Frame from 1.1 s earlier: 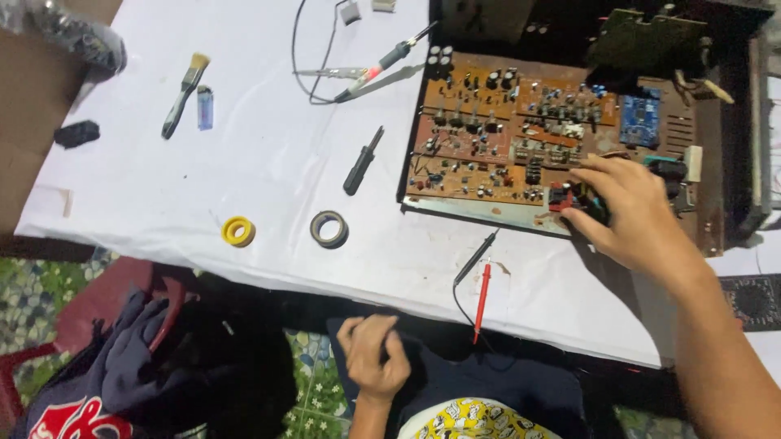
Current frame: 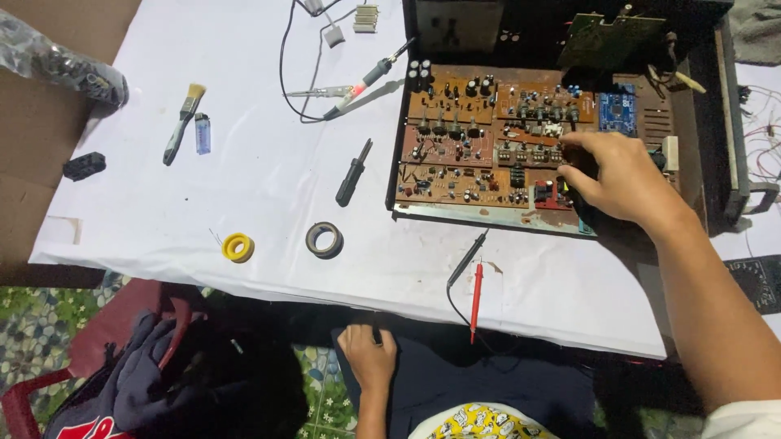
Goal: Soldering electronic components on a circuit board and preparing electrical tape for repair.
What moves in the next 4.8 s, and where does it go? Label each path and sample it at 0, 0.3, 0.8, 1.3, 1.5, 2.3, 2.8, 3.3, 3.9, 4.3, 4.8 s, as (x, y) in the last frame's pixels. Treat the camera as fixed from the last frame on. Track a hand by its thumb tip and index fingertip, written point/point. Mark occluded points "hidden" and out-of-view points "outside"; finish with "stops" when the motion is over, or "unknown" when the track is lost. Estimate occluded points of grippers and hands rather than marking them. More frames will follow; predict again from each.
right hand: (562, 170)/(562, 138) (575, 149)/(577, 114) (570, 130)/(567, 99) (622, 122)/(622, 95) (623, 128)/(622, 111) (612, 208)/(615, 159) (603, 209)/(606, 153) (526, 216)/(524, 172) (521, 198)/(522, 152) (501, 126)/(497, 91) (494, 122)/(477, 95)

